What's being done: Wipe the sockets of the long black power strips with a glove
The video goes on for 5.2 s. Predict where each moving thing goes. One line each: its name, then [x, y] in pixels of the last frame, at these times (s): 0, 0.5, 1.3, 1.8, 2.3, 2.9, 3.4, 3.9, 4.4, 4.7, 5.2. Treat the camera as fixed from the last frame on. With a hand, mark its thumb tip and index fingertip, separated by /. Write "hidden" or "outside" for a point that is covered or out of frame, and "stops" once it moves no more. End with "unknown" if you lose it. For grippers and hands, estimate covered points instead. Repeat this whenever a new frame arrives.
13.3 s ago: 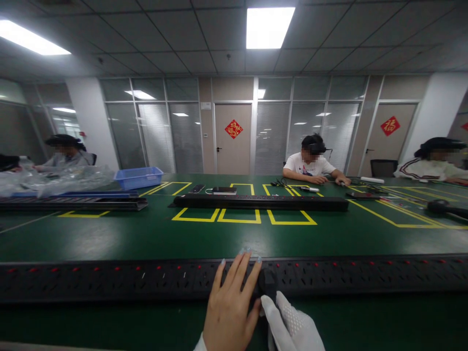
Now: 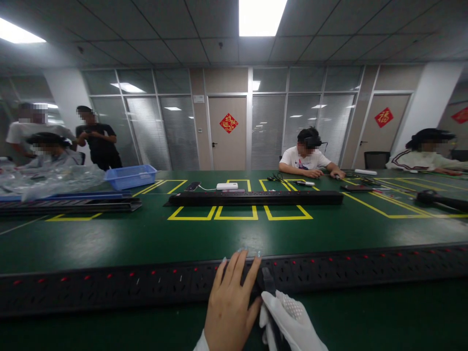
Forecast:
black power plug with cord: [266, 278] [298, 273] [282, 277] [277, 278] [259, 275] stops
left hand: [263, 289]/[260, 257] [259, 286]/[261, 258] [260, 286]/[260, 258] [245, 286]/[253, 259] [249, 285]/[254, 254] [256, 287]/[253, 254] [253, 288]/[253, 255] [250, 288]/[252, 256] [243, 295]/[252, 255] [241, 299]/[252, 256] [247, 295]/[252, 256]
right hand: [260, 290]/[257, 285] [306, 275]/[302, 317] [281, 277]/[292, 324] [266, 298]/[266, 307] [247, 293]/[254, 325] [260, 285]/[257, 305] [253, 289]/[253, 315] [255, 291]/[252, 318] [254, 289]/[249, 314] stops

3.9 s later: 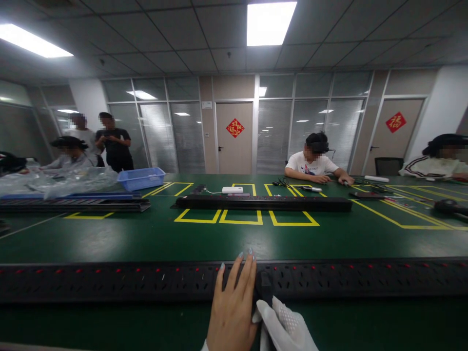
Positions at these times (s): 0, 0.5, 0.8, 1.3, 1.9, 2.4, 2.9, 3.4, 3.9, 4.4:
left hand: [255, 294]/[257, 260] [248, 300]/[257, 259] [246, 304]/[257, 260] [251, 300]/[257, 260] [249, 295]/[257, 261] [256, 295]/[257, 261] [259, 296]/[257, 259] [257, 298]/[256, 260] [256, 297]/[256, 259] [253, 296]/[257, 260]
right hand: [260, 296]/[256, 325] [259, 294]/[253, 320] [258, 297]/[252, 315] [258, 295]/[253, 318] [262, 295]/[258, 326] [263, 296]/[257, 324] [261, 296]/[261, 323] [261, 295]/[259, 323] stops

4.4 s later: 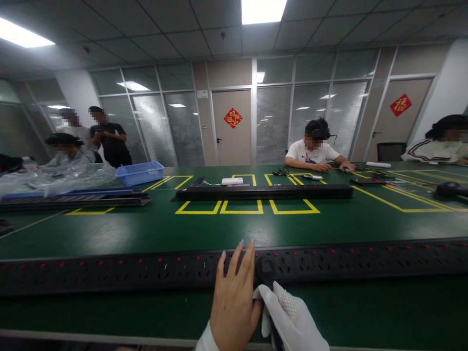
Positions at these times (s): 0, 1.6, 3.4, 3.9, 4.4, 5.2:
black power plug with cord: [265, 268] [266, 271] [281, 267] [260, 259] [259, 250] [263, 268]
left hand: [254, 283]/[257, 249] [251, 286]/[258, 250] [256, 277]/[257, 249] [249, 278]/[253, 248] [247, 271]/[252, 242] [249, 275]/[258, 244]
right hand: [263, 284]/[259, 305] [264, 282]/[262, 296] [285, 304]/[274, 276] [266, 297]/[252, 278] [256, 284]/[254, 277] [256, 276]/[259, 280]

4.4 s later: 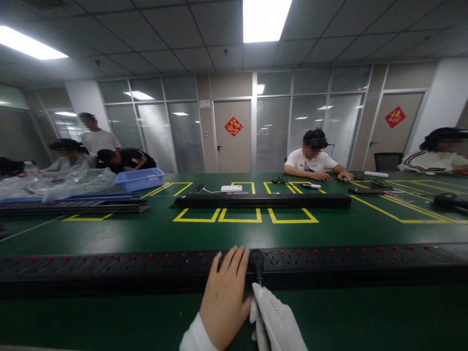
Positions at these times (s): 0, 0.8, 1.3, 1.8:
black power plug with cord: [257, 259] [260, 278] [257, 277] [258, 274]
long black power strip with red lights: [238, 270] [239, 280] stops
right hand: [254, 295]/[252, 288] [253, 287]/[256, 291] [258, 300]/[256, 288] [254, 285]/[240, 294]

